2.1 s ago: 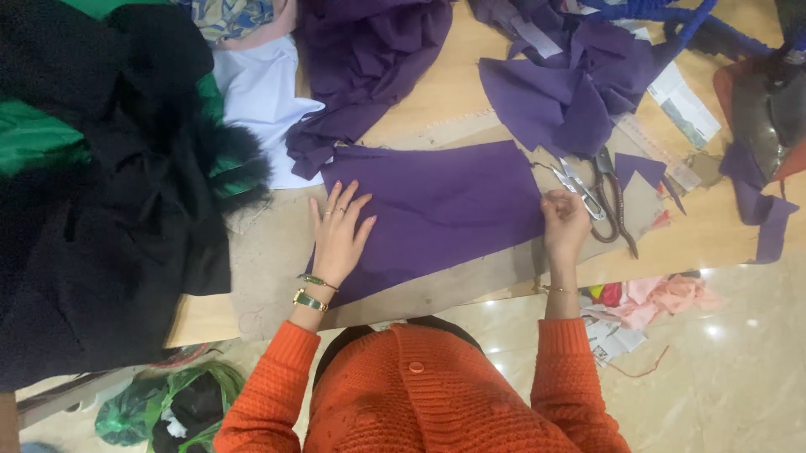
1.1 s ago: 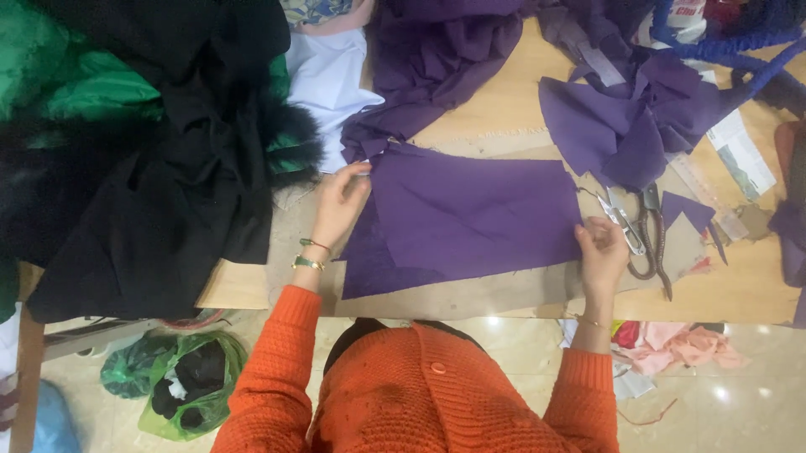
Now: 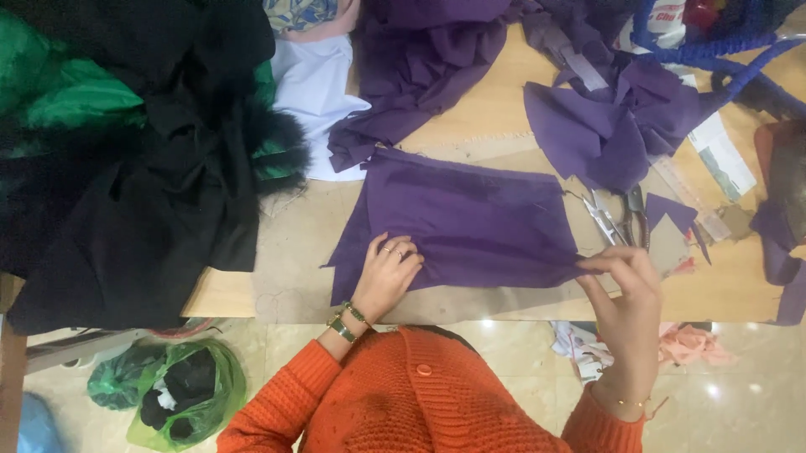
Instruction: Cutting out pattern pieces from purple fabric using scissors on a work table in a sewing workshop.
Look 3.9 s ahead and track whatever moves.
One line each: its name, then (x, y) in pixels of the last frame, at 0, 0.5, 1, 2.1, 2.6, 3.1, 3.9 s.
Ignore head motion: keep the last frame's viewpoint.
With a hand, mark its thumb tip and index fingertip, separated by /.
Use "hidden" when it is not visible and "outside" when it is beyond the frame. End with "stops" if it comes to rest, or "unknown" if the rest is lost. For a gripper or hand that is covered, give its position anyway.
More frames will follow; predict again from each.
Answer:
purple fabric pattern panel: (463, 233) (467, 253) (447, 237) (449, 229) (447, 229) (445, 227) (454, 248)
left hand: (420, 264)/(421, 262) (379, 200)/(379, 202) (380, 200)/(367, 178) (357, 227)/(343, 224) (359, 227)/(350, 229) (356, 229)/(349, 232) (374, 259)/(391, 253)
right hand: (581, 272)/(582, 268) (572, 209)/(566, 216) (540, 196)/(552, 191) (550, 205)/(566, 191) (546, 215)/(559, 202) (546, 203)/(555, 192) (541, 226)/(559, 200)

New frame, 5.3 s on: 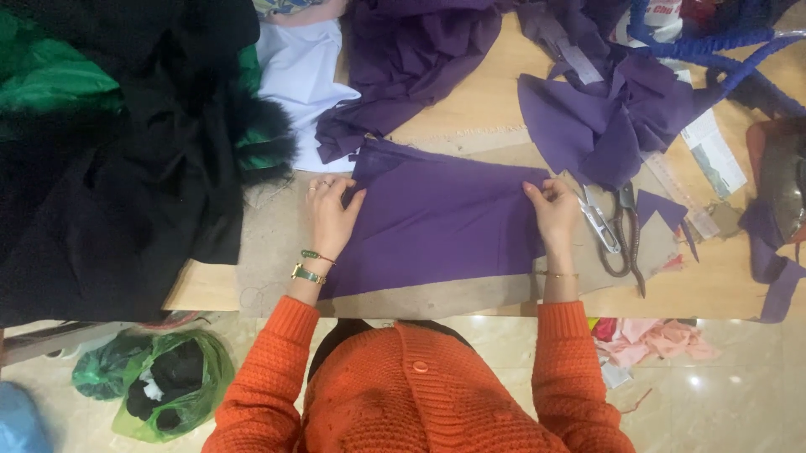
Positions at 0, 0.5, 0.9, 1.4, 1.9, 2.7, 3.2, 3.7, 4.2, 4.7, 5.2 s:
small silver thread snips: (598, 223) (598, 223) (598, 223) (598, 223) (598, 223) (603, 212) (608, 227) (654, 226) stops
left hand: (362, 191)/(355, 186) (343, 203)/(333, 186) (290, 252)/(289, 249) (337, 269)/(328, 258) (448, 274)/(455, 260) (495, 252)/(499, 211) (432, 270)/(416, 229) (395, 240)/(377, 219) (479, 270)/(474, 244) (491, 271)/(487, 244) (504, 249)/(508, 216)
right hand: (528, 187)/(538, 188) (543, 181)/(553, 172) (538, 205)/(546, 190) (546, 226)/(549, 214) (576, 251)/(577, 243) (605, 239)/(610, 230) (629, 232)/(632, 218) (663, 240)/(661, 247) (605, 242)/(620, 225) (614, 247)/(632, 226) (626, 273)/(658, 254)

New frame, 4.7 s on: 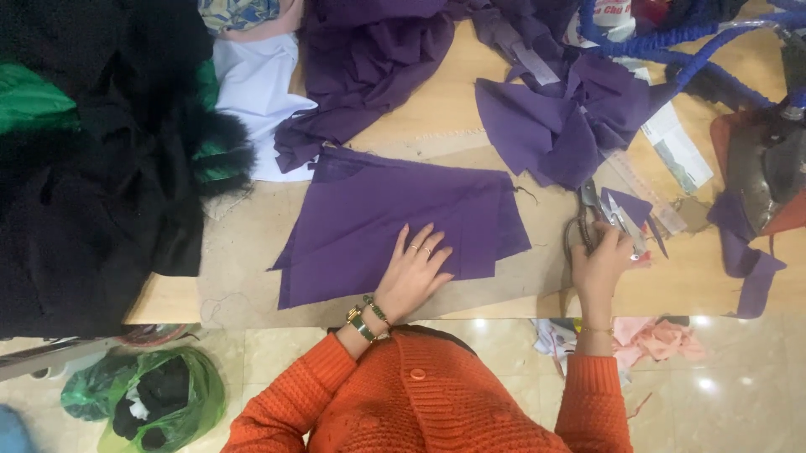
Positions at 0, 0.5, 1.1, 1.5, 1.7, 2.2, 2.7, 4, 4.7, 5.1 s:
large dark tailor's shears: (591, 220) (600, 234) (600, 286) (394, 323) (299, 358) (229, 408) (238, 378) (262, 342) (250, 312) (257, 311)
left hand: (453, 277)/(448, 250) (466, 255)/(468, 221) (401, 267)/(405, 253) (276, 315)/(284, 298) (282, 311)/(285, 300) (280, 308)/(281, 305) (282, 310)/(284, 308) (272, 313)/(272, 311) (261, 309)/(259, 307) (263, 308)/(263, 306)
right hand: (582, 249)/(597, 226) (591, 274)/(621, 254) (589, 341)/(617, 318) (396, 355)/(398, 322) (327, 398)/(311, 383) outside/(238, 443) (243, 397)/(273, 352) (271, 346)/(258, 364) (261, 305)/(253, 330) (265, 306)/(257, 328)

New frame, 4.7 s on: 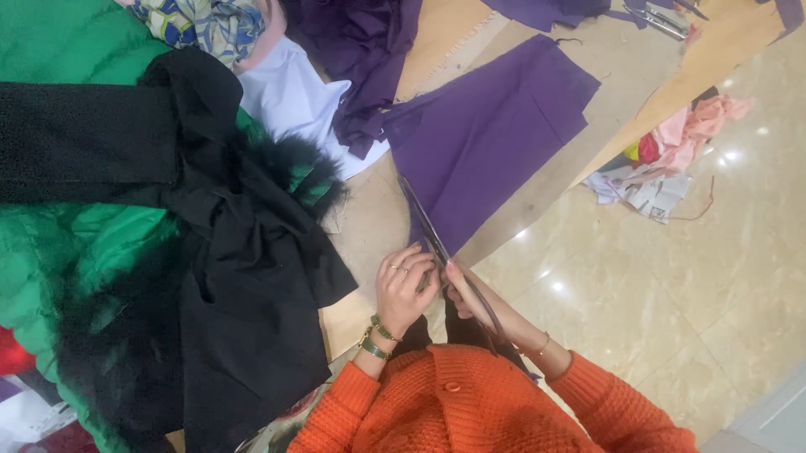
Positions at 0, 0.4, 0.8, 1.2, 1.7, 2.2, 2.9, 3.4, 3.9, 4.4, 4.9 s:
large dark tailor's shears: (448, 262) (448, 261) (464, 268) (585, 241) (670, 167) (663, 127) (644, 125) (628, 98) (615, 114) (590, 107) (583, 119)
left hand: (436, 268)/(433, 268) (435, 268)/(433, 266) (392, 249)/(384, 240) (467, 224)/(447, 184) (561, 113)/(541, 73) (558, 90)/(536, 55) (558, 84)/(540, 51) stops
right hand: (444, 258)/(444, 287) (443, 259)/(443, 286) (478, 284)/(468, 303) (607, 247)/(558, 240) (693, 171)/(665, 206) (681, 131)/(633, 141) (650, 129)/(636, 156) (638, 101)/(611, 127) (628, 113)/(612, 151) (590, 97)/(576, 129) (579, 114)/(576, 141)

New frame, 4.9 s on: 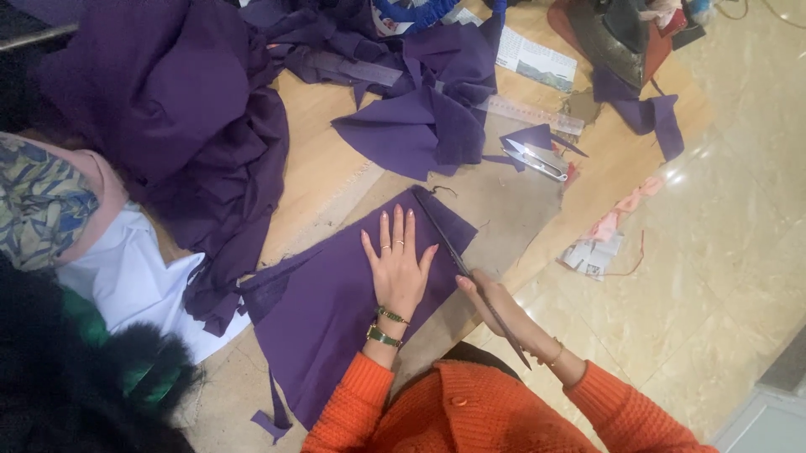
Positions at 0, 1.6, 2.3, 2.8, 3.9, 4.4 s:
large dark tailor's shears: (466, 272) (522, 168) (503, 156) (489, 159) (470, 161) (473, 161)
left hand: (437, 245)/(411, 212) (439, 208)/(419, 215) (422, 213)/(422, 222) (428, 233)/(427, 237) (442, 204)/(420, 213) (422, 211)/(419, 216)
right hand: (458, 274)/(465, 289) (540, 164)/(560, 178) (518, 150)/(508, 174) (511, 153)/(479, 168) (479, 156)/(459, 170) (481, 155)/(463, 173)

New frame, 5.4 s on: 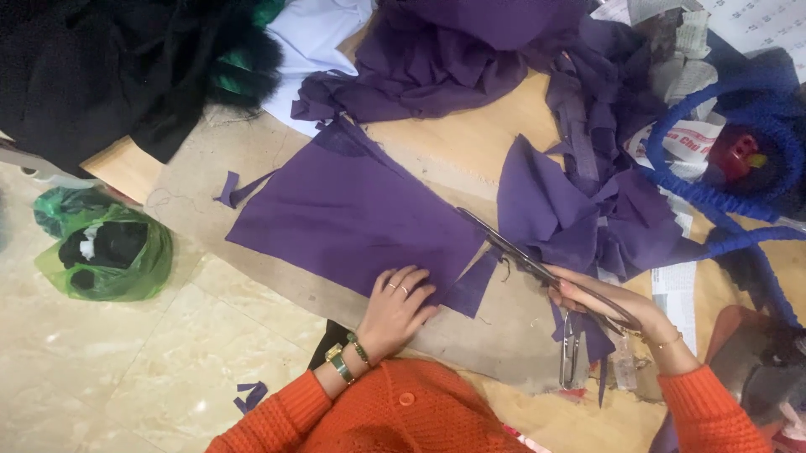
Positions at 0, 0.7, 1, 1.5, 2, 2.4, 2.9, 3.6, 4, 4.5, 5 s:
large dark tailor's shears: (542, 272) (543, 272) (546, 276) (548, 277) (548, 274) (535, 267) (526, 263) (512, 253) (508, 251) (484, 237) (471, 231)
left hand: (437, 307)/(433, 288) (356, 273)/(344, 255) (409, 293)/(404, 270) (440, 298)/(437, 270) stops
right hand: (545, 283)/(531, 270) (561, 290)/(534, 272) (559, 295)/(534, 274) (561, 299)/(549, 271) (557, 288)/(537, 292) (543, 276)/(526, 266) (531, 275)/(516, 260) (519, 267)/(507, 250) (513, 268)/(503, 253) (492, 247)/(485, 231) (470, 239)/(466, 227)

